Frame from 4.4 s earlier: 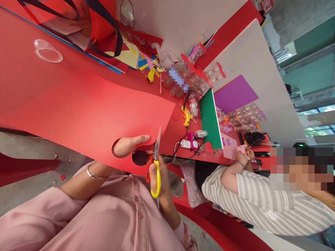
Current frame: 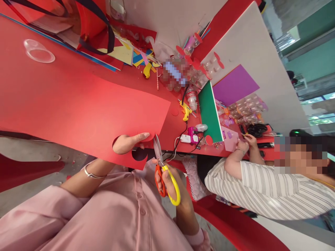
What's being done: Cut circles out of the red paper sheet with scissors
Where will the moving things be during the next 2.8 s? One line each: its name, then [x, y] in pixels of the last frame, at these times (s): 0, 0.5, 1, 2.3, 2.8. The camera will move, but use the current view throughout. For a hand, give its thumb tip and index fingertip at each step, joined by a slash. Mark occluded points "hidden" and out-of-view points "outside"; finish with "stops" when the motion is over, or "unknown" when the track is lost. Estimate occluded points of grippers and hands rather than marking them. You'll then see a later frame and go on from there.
scissors with yellow and orange handles: [163, 169] [161, 164] stops
right hand: [164, 169]/[151, 163] [160, 167]/[148, 156] [155, 165]/[147, 159] [155, 164]/[147, 153] [156, 165]/[147, 154]

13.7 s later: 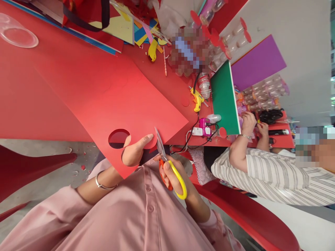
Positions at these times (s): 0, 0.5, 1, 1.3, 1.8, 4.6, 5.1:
red paper sheet with round holes: hidden [124, 106] [132, 110] [130, 110] [129, 105] [132, 114] [136, 113]
scissors with yellow and orange handles: [167, 163] [168, 168] [163, 170] [163, 171] [163, 175] [158, 176] [166, 181]
right hand: [163, 160]/[153, 164] [166, 165]/[153, 166] [163, 166]/[147, 169] [163, 169]/[148, 173] [164, 179]/[146, 171] [146, 180]/[151, 165] [165, 185]/[151, 176]

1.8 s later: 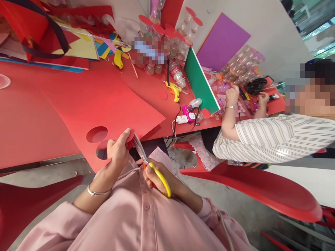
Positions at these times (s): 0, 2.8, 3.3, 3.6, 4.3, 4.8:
red paper sheet with round holes: [99, 111] [104, 118] [108, 117] [109, 117] [108, 113] [112, 116]
scissors with yellow and orange handles: [149, 165] [146, 168] [152, 169] [154, 168] [158, 167] [153, 160]
left hand: [129, 128]/[122, 141] [134, 137]/[131, 144] [137, 133]/[132, 137] [137, 132]/[135, 137] [135, 130]/[136, 141] [138, 135]/[138, 146]
right hand: [145, 166]/[135, 167] [134, 173]/[139, 160] [148, 171]/[140, 170] [148, 169]/[142, 169] [153, 166]/[147, 172] [150, 157]/[143, 165]

